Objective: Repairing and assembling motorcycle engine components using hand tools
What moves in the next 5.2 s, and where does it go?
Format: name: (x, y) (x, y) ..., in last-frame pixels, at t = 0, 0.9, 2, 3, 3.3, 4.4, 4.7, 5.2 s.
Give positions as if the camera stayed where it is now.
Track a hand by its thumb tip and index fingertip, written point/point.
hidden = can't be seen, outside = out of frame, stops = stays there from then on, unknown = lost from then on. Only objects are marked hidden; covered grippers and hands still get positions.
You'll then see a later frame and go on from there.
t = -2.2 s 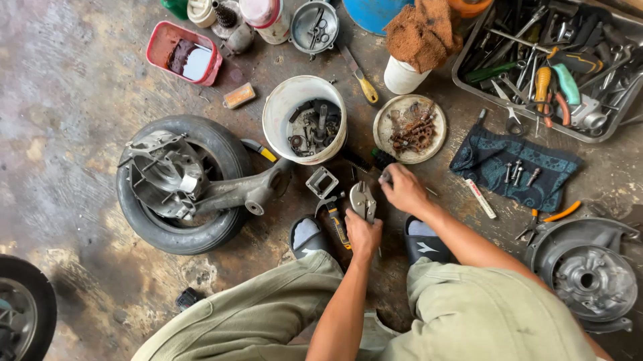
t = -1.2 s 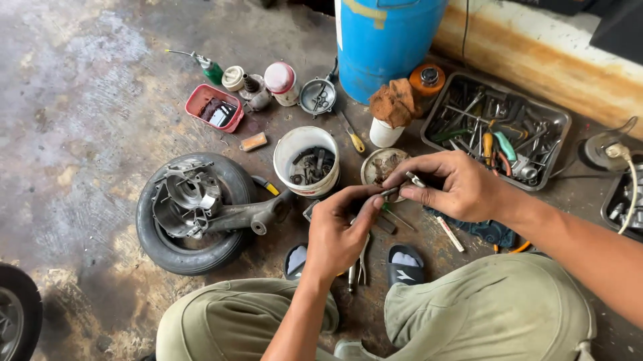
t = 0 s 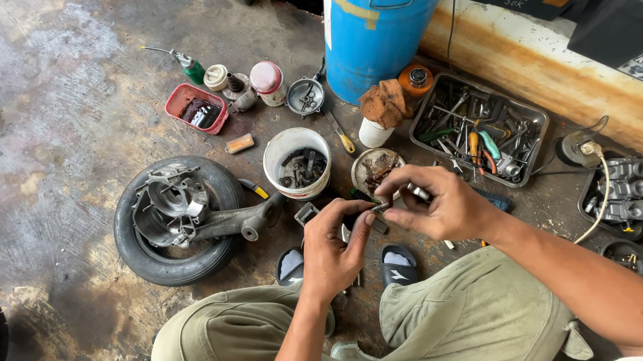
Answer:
small open-end wrench: (422, 195) (417, 192) hidden (331, 155) (325, 143) (338, 157) (336, 152) (337, 146)
threaded metal stud: (378, 209) (376, 208) (264, 178) (282, 168) (279, 169) (275, 165) stops
left hand: (371, 216)/(370, 210) (371, 212)/(374, 206) (263, 183)/(260, 178) (279, 173)/(281, 169) (277, 173)/(279, 169) (273, 171)/(274, 167) stops
right hand: (392, 219)/(383, 197) (401, 190)/(388, 202) (326, 151)/(317, 151) (326, 177)/(331, 180) (307, 165)/(311, 168) (328, 179)/(335, 181) (329, 175)/(334, 172) (332, 177)/(339, 180)

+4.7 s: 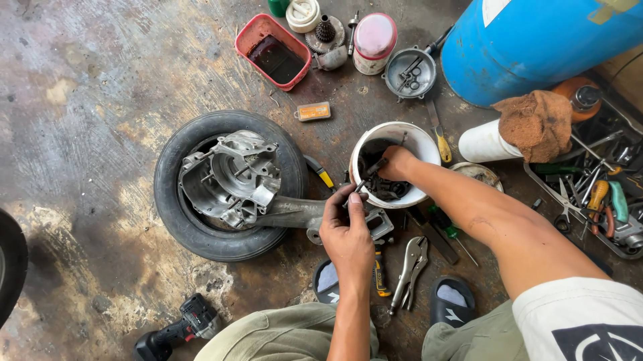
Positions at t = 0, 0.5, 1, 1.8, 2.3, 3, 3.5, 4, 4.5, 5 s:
small open-end wrench: (403, 142) (427, 156) (486, 190) outside outside outside outside outside outside outside
threaded metal stud: (359, 188) (357, 189) (399, 212) outside outside outside outside outside outside outside
small metal nut: hidden hidden (440, 202) outside outside outside outside outside outside outside
left hand: (354, 195)/(356, 187) (354, 196)/(352, 186) (390, 221)/(393, 207) outside outside outside outside outside outside outside/(525, 353)
right hand: (384, 166)/(393, 166) (386, 168)/(393, 175) (448, 214)/(441, 191) outside outside outside outside outside outside outside

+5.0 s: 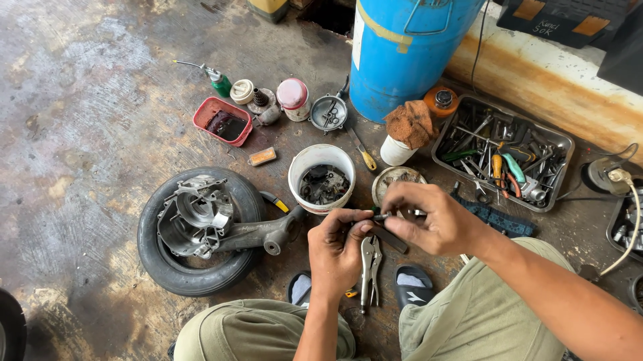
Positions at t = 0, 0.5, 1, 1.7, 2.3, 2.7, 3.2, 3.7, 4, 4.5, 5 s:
small open-end wrench: (418, 214) (418, 217) (414, 220) (409, 223) (398, 208) (384, 182) (356, 170) (359, 184) (342, 205) (302, 196) (296, 209)
threaded metal stud: (377, 218) (376, 219) (375, 218) (374, 218) (362, 204) (350, 186) (316, 176) (317, 189) hidden hidden hidden
white plastic parts bucket: (321, 178) (321, 178) (321, 178) (321, 178) (321, 178) (321, 178) (321, 178) (321, 178) (321, 178) (326, 192) (328, 201)
left hand: (367, 225)/(368, 217) (366, 226)/(367, 218) (366, 219)/(370, 216) (369, 219)/(371, 217) (352, 207)/(354, 202) (337, 192)/(333, 171) (312, 182)/(313, 177) (312, 195)/(318, 192) (313, 193)/(323, 194) (292, 193)/(296, 199) (303, 212)/(292, 209)
right hand: (391, 224)/(388, 219) (387, 225)/(387, 220) (388, 217)/(375, 214) (383, 214)/(375, 220) (373, 202)/(374, 211) (366, 182)/(366, 188) (344, 169)/(341, 175) (359, 187)/(353, 183) (350, 186)/(344, 183) (350, 184)/(359, 169) (359, 202)/(358, 185)

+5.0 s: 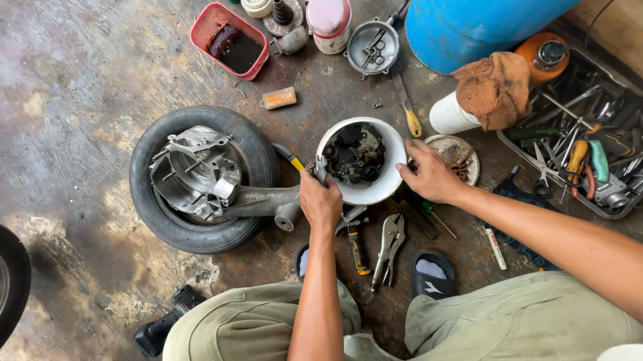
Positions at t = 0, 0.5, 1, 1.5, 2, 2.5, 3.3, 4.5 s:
left hand: (329, 177)/(316, 171) (327, 172)/(320, 175) (329, 170)/(322, 175) (332, 167)/(323, 174) (335, 166)/(329, 174) (339, 170)/(332, 181) stops
right hand: (402, 169)/(405, 144) (360, 163)/(353, 160) (347, 160)/(353, 169) (363, 161)/(368, 166) (355, 160)/(357, 168) (348, 167)/(349, 170) (340, 165)/(345, 170) (358, 163)/(347, 162)

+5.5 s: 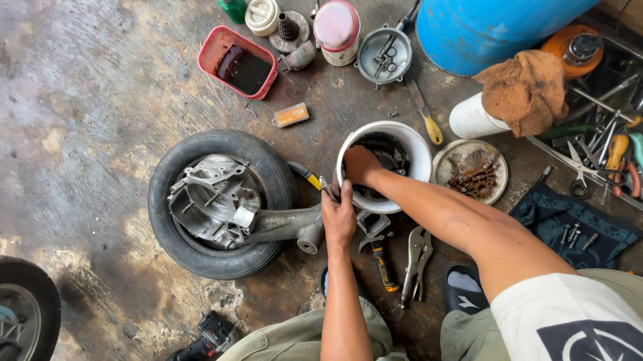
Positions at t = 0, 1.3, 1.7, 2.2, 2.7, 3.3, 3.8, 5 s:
small open-end wrench: (330, 192) (323, 193) (389, 324) (382, 332) (358, 321) (395, 358) (380, 322) (417, 312)
threaded metal stud: hidden hidden (479, 308) (471, 325) (463, 339) (471, 335) (469, 311) hidden
white plastic parts bucket: (384, 166) (372, 155) stops
left hand: (349, 181)/(345, 195) (364, 177)/(340, 202) (481, 326)/(435, 326) (458, 335)/(414, 345) (402, 311)/(389, 334) (478, 347)/outside (460, 312)/(423, 330) (465, 331)/(441, 312)
right hand: (348, 165)/(350, 169) (431, 188)/(425, 182) (507, 298)/(495, 291) (516, 300)/(484, 292) (469, 343)/(462, 334) (483, 318)/(476, 335) (501, 269)/(473, 288) (525, 316)/(513, 308)

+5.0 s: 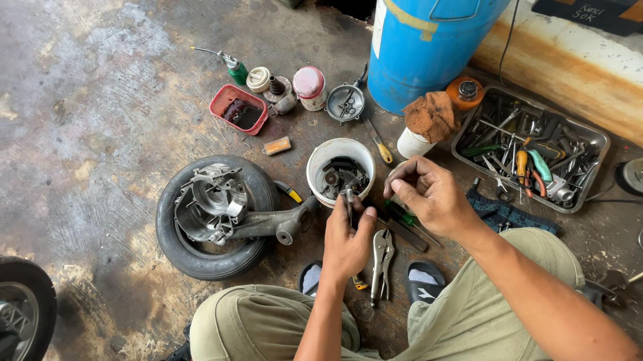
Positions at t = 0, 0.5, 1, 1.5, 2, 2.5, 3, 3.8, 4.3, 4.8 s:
small open-end wrench: (350, 209) (372, 222) (346, 226) (351, 221) (332, 216) (335, 218) (334, 216) (318, 213) (320, 214) (329, 218)
threaded metal stud: hidden (379, 204) (369, 206) (373, 209) (367, 205) (366, 200) (366, 206) (366, 202) (368, 204) (363, 206)
left hand: (375, 212)/(365, 213) (377, 230)/(379, 194) (369, 209)/(366, 204) (359, 208)/(368, 228) (350, 204)/(360, 201) (361, 209)/(357, 186) (343, 201)/(358, 225) (344, 204)/(350, 199) (348, 209)/(353, 202) (372, 216)/(370, 213)
right hand: (396, 186)/(390, 183) (381, 201)/(377, 202) (385, 191)/(381, 219) (384, 198)/(381, 208) (381, 198)/(377, 207) (384, 196)/(378, 198) (378, 203)/(367, 200) (390, 195)/(382, 187) (382, 207)/(379, 196) (378, 214)/(368, 207)

